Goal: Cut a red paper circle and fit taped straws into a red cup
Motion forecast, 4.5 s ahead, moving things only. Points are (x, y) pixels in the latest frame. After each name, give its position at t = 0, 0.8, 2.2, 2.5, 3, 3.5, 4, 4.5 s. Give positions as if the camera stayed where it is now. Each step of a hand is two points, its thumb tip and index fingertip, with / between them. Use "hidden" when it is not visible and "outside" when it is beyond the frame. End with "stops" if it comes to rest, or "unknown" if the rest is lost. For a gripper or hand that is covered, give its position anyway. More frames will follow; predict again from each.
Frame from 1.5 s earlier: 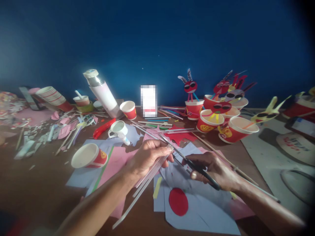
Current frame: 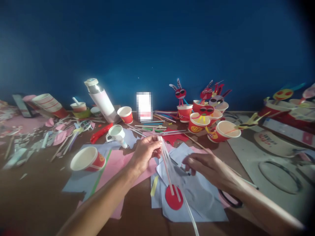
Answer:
bundle of pale plastic straws: (169, 168) (170, 161) (175, 150) (164, 163) (166, 167) (167, 170) stops
left hand: (164, 143)/(162, 144) (160, 138)/(158, 137) (166, 153)/(168, 158) (171, 153)/(174, 158) (174, 157)/(178, 161) (173, 156)/(177, 161) (172, 155)/(176, 160) (170, 153)/(175, 159)
right hand: (188, 161)/(185, 170) (168, 162)/(167, 170) (196, 130)/(180, 156) (183, 141)/(175, 146) (173, 149)/(177, 154) (172, 150)/(176, 155) (171, 149)/(173, 155) (171, 149)/(173, 154)

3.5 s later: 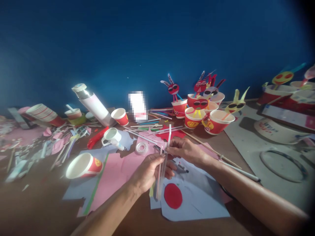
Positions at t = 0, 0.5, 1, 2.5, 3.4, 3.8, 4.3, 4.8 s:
black-handled scissors: hidden hidden hidden hidden (185, 171) (185, 171) (187, 171) (189, 165)
bundle of pale plastic straws: (161, 170) (161, 170) (160, 171) (155, 174) (160, 183) (158, 185) (158, 185) (158, 173)
left hand: (167, 155)/(172, 159) (166, 154)/(171, 159) (164, 152)/(170, 158) (163, 152)/(166, 160) (172, 166)/(180, 171) (172, 165)/(178, 172) (172, 164)/(177, 173) (168, 158)/(172, 165)

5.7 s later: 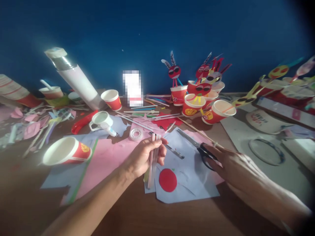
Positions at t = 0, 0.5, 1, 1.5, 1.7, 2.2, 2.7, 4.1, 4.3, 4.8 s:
black-handled scissors: (200, 147) (210, 168) stops
bundle of pale plastic straws: (153, 161) (153, 165) (158, 165) (162, 131) (159, 131) (156, 133) (150, 142) (157, 144) (159, 138) (163, 136)
left hand: (162, 140)/(167, 143) (155, 137)/(162, 140) (154, 135)/(162, 139) (161, 140)/(165, 142) (162, 141)/(162, 144) (161, 138)/(159, 136) (157, 135)/(158, 138) (160, 137)/(165, 135) (159, 136)/(167, 137) (160, 142)/(161, 143)
right hand: (210, 156)/(203, 148) (194, 160)/(187, 155) (160, 158)/(153, 159) (160, 135)/(162, 138) (161, 136)/(160, 138) (159, 139)/(158, 140) (157, 144)/(159, 149) (157, 146)/(164, 152) (159, 140)/(165, 147) (162, 135)/(164, 140)

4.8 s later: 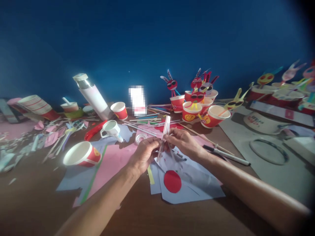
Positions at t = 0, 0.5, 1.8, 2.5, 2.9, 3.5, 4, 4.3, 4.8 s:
bundle of pale plastic straws: (164, 136) (165, 139) (170, 139) (172, 142) (176, 133) (181, 125) (186, 110) (175, 128) (170, 139)
red paper cup: (83, 155) (83, 155) (83, 155) (83, 155) (83, 155) (113, 158) (156, 153) (151, 149) (150, 148)
left hand: (162, 142)/(164, 143) (163, 146)/(164, 146) (155, 135)/(163, 138) (164, 137)/(165, 137) (76, 165)/(32, 151) (117, 166)/(96, 144) (156, 166)/(149, 137) (155, 162)/(146, 134) (157, 160)/(147, 135)
right hand: (164, 136)/(166, 140) (163, 138)/(165, 143) (168, 143)/(170, 144) (169, 145)/(170, 148) (172, 133)/(173, 138) (172, 132)/(170, 135) (165, 124)/(162, 124) (161, 135)/(159, 137) (156, 139)/(155, 144)

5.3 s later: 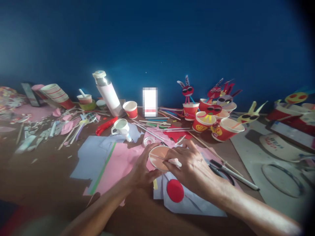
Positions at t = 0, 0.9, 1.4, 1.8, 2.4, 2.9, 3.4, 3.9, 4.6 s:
bundle of pale plastic straws: (174, 162) (175, 150) (171, 155) (158, 152) (156, 156) (152, 156) (153, 153) (152, 150) (148, 156)
left hand: (164, 170)/(158, 145) (161, 162)/(161, 147) (156, 159)/(157, 152) (148, 153)/(152, 148) (153, 158)/(156, 156) (149, 159)/(153, 156) (150, 157)/(155, 153) (149, 155)/(153, 151) (154, 160)/(153, 158)
right hand: (169, 158)/(169, 164) (167, 153)/(165, 156) (169, 156)/(163, 156) (161, 156)/(162, 159) (159, 157)/(156, 160) (162, 157)/(156, 158) (160, 159)/(154, 155) (160, 159)/(154, 156) (170, 158)/(163, 157)

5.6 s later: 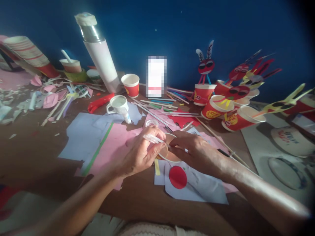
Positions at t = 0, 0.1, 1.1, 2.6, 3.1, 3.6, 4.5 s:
bundle of pale plastic straws: (155, 139) (155, 139) (162, 141) (160, 142) (166, 144) (161, 143) (156, 144)
red paper cup: (170, 147) (169, 147) (169, 154) (167, 155) (172, 155) (175, 151) (177, 145)
left hand: (161, 145)/(163, 142) (162, 146)/(164, 141) (164, 148)/(166, 147) (162, 150)/(164, 146) (163, 150)/(170, 148) (167, 145)/(171, 151) (164, 144)/(171, 147)
right hand: (175, 147)/(172, 151) (175, 147)/(173, 151) (173, 144)/(169, 142) (174, 144)/(172, 146) (180, 141)/(173, 145) (179, 140)/(178, 145) (187, 148)/(178, 139)

